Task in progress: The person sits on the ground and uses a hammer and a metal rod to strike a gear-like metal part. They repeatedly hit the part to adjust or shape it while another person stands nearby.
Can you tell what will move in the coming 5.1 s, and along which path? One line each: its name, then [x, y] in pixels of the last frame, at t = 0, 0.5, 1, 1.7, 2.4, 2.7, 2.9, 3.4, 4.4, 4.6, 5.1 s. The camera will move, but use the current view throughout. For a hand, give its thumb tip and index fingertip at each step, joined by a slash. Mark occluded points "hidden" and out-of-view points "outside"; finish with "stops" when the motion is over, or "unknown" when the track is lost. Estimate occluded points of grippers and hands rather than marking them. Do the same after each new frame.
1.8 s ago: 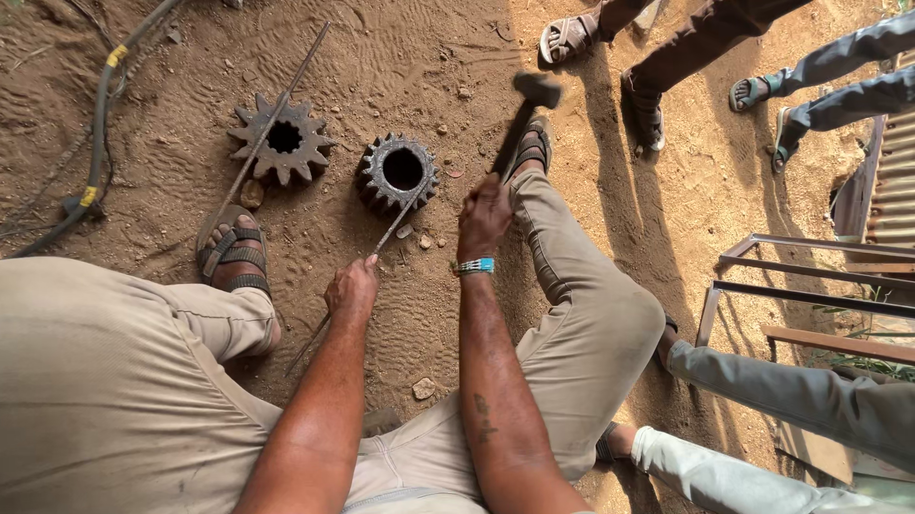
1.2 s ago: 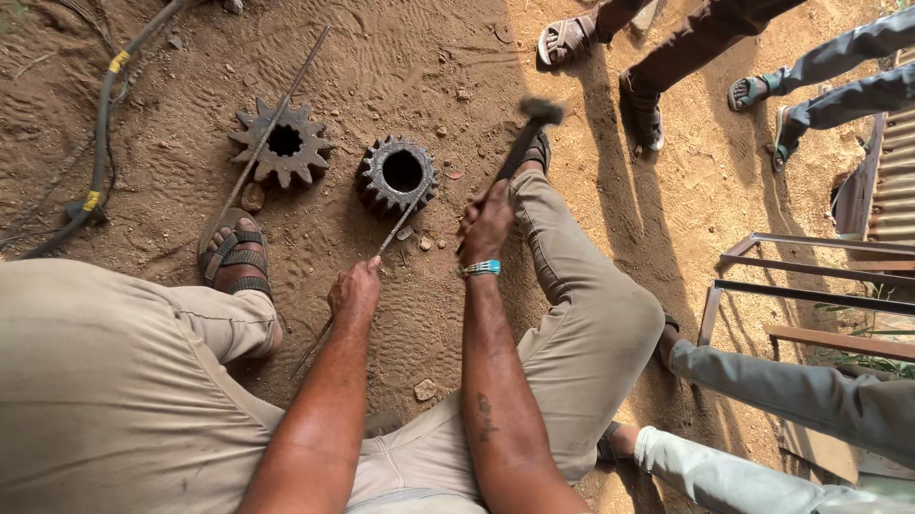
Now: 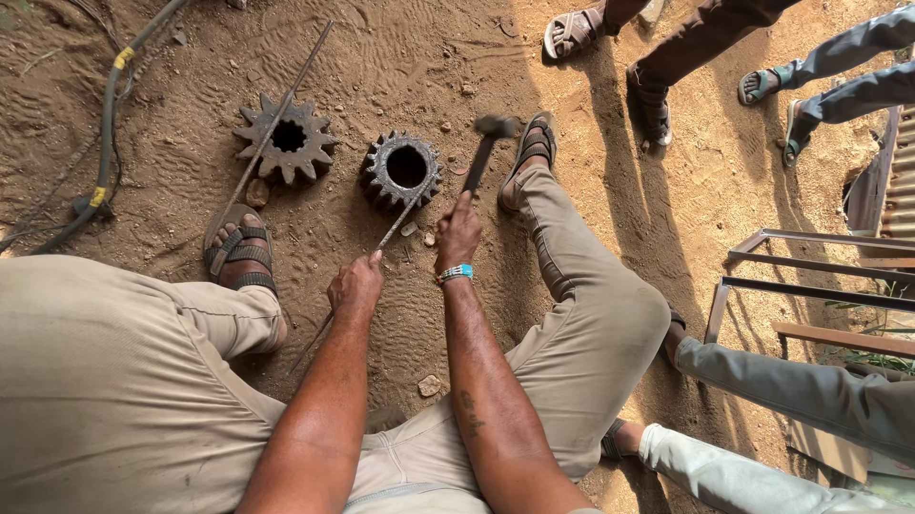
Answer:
hammer with dark handle: [483, 153] [466, 184] [457, 186] [493, 146] [471, 172] [455, 186] [450, 190] [447, 194] [539, 134] [465, 181] [515, 141]
right hand: [468, 195]/[450, 218] [460, 213]/[441, 235] [452, 213]/[435, 237] [469, 196]/[455, 212] [464, 204]/[446, 227] [450, 216]/[435, 239] [447, 216]/[432, 240] [450, 221]/[440, 236] [503, 185]/[478, 196] [460, 214]/[452, 218] [483, 195]/[461, 207]

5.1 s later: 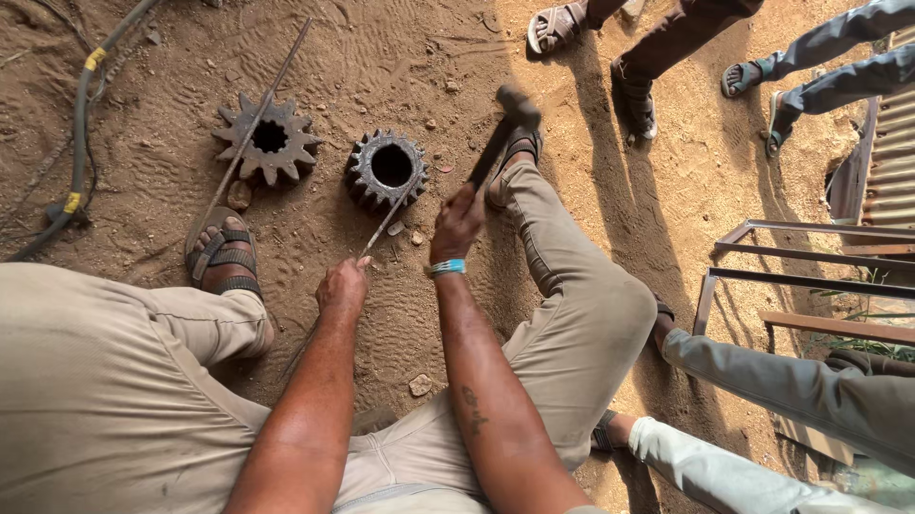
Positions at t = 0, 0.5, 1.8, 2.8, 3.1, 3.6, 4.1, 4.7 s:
hammer with dark handle: [499, 137] [483, 138] [442, 175] [510, 131] [434, 194] [466, 159] [493, 142] [457, 133]
thin metal rod: [363, 256] [362, 255] [367, 250] [368, 251] [369, 251] [369, 251] [370, 251] [385, 259]
left hand: [359, 268]/[356, 273] [360, 263]/[357, 270] [362, 251]/[356, 268] [361, 255]/[355, 277] [364, 255]/[357, 277] [365, 255]/[356, 272] [365, 257]/[360, 278] [392, 252]/[379, 271]
right hand: [468, 192]/[447, 204] [468, 187]/[445, 208] [441, 208]/[425, 232] [474, 181]/[462, 188] [426, 222]/[423, 243] [447, 202]/[454, 206] [466, 189]/[470, 191] [446, 183]/[436, 199]

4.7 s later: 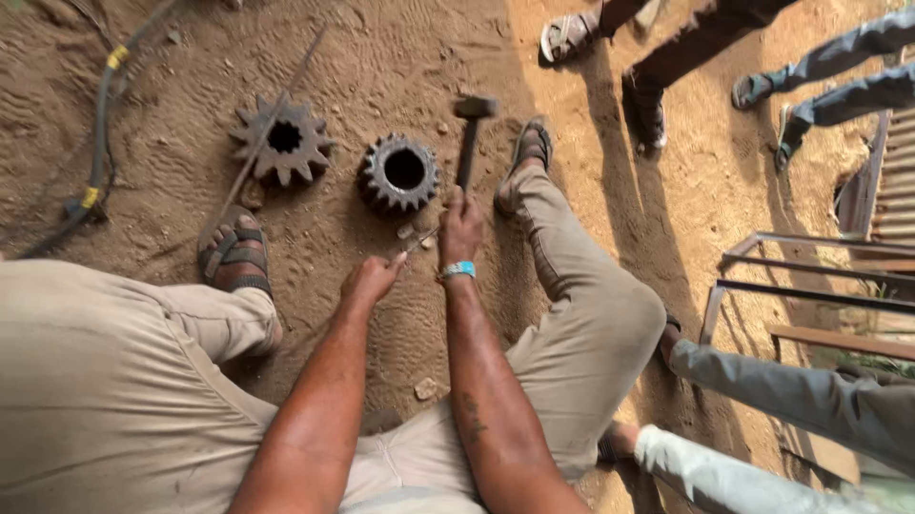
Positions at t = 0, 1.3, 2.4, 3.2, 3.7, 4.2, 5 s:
hammer with dark handle: [469, 140] [487, 156] [465, 176] [438, 197] [499, 176] [536, 151] [441, 181]
left hand: [400, 256]/[386, 274] [379, 261]/[378, 271] [384, 255]/[384, 272] [383, 254]/[379, 271] [383, 256]/[378, 274] [385, 254]/[378, 271] [386, 245]/[374, 264]
right hand: [457, 189]/[446, 205] [461, 208]/[458, 211] [448, 218]/[451, 221] [435, 226]/[436, 234] [459, 211]/[464, 214] [480, 199]/[482, 201] [432, 221]/[437, 232]

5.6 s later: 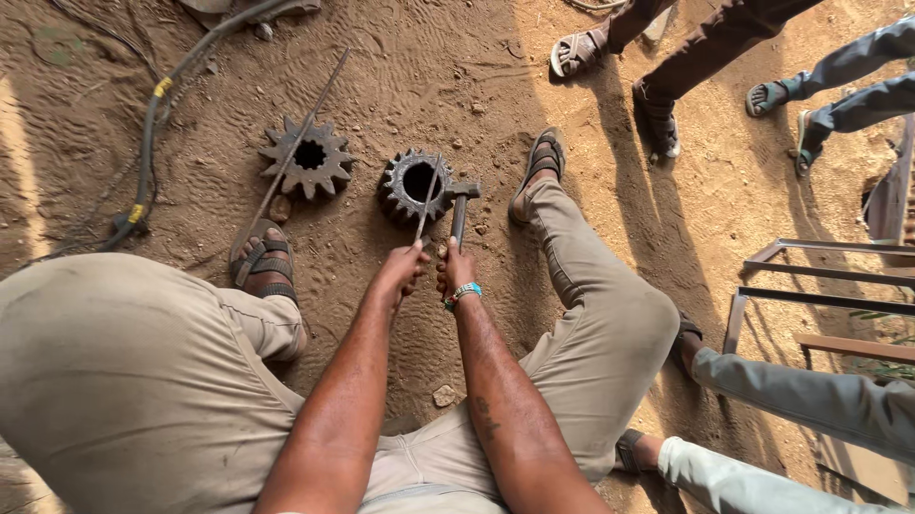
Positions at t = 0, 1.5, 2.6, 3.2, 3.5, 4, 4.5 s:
hammer with dark handle: [460, 211] [458, 213] [457, 215] [619, 141] [802, 30] [569, 71] [639, 57]
thin metal rod: [419, 237] [433, 242] [429, 237] [425, 239] [431, 232] stops
left hand: [418, 245]/[428, 261] [432, 218]/[442, 216] [426, 212]/[444, 212] [421, 215]/[441, 217] [431, 211]/[443, 213] [442, 212]/[448, 207] [430, 209]/[440, 216]
right hand: [453, 231]/[444, 253] [449, 235]/[431, 244] [448, 229]/[432, 248] [602, 188]/[578, 205] [813, 65]/[747, 96] [565, 90]/[560, 107] [634, 65]/[616, 75]

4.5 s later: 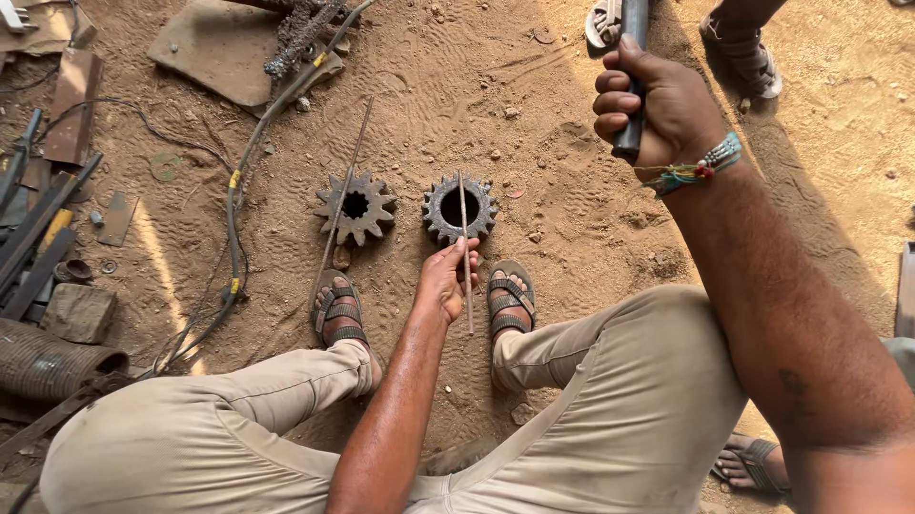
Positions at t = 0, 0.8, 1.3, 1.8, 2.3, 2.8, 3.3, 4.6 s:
hammer with dark handle: [635, 31] [610, 42] [612, 46] [746, 94] [523, 207] [505, 224] [506, 215] [506, 248]
thin metal rod: [466, 254] [465, 237] [469, 244] [457, 246] [461, 239] [460, 239] [466, 233] [465, 228]
left hand: [462, 239]/[475, 242] [466, 240]/[472, 238] [476, 249]/[472, 241] [463, 270]/[466, 267] [458, 279]/[455, 266] [456, 274]/[456, 273] [456, 272]/[459, 274] [473, 246]/[479, 246]
right hand: [631, 42]/[612, 60] [615, 56]/[601, 74] [619, 61]/[604, 77] [770, 8]/[741, 60] [528, 247]/[540, 246] [520, 258]/[529, 261] [517, 248]/[524, 243] [497, 272]/[512, 279]

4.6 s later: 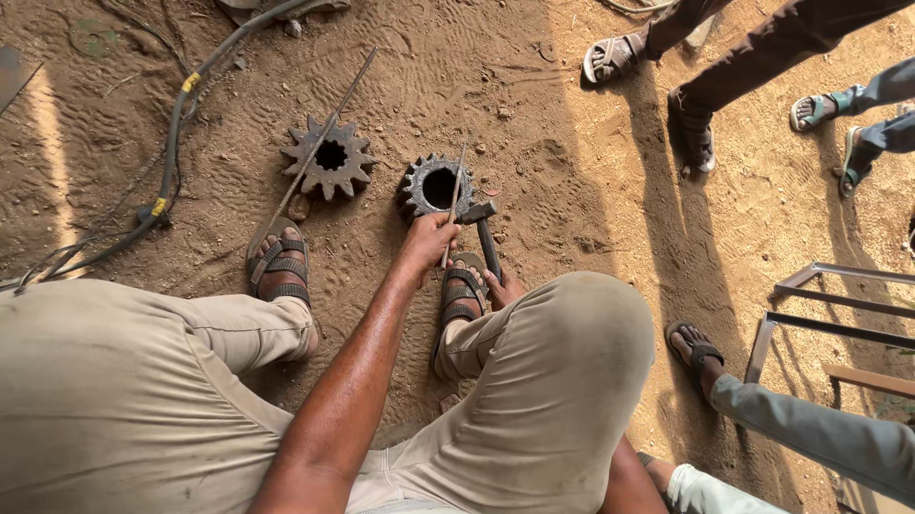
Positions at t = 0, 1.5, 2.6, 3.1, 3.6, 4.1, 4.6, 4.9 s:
hammer with dark handle: [485, 237] [483, 238] [476, 236] [478, 237] [478, 238] [479, 237] [501, 196] [466, 197]
thin metal rod: [453, 207] [437, 212] [437, 202] [446, 204] [447, 207] [436, 207] [436, 201] [436, 195]
left hand: [457, 227]/[461, 228] [420, 255]/[420, 261] [427, 250]/[432, 256] [440, 221]/[454, 232] [444, 233]/[454, 243] [427, 257]/[433, 269] [421, 262]/[426, 277] [420, 261]/[424, 277]
right hand: [472, 258]/[481, 269] [478, 264]/[481, 274] [474, 253]/[483, 253] [467, 259]/[480, 264] [465, 257]/[476, 262] [470, 258]/[477, 267] [498, 229]/[498, 237] [473, 213]/[482, 215]

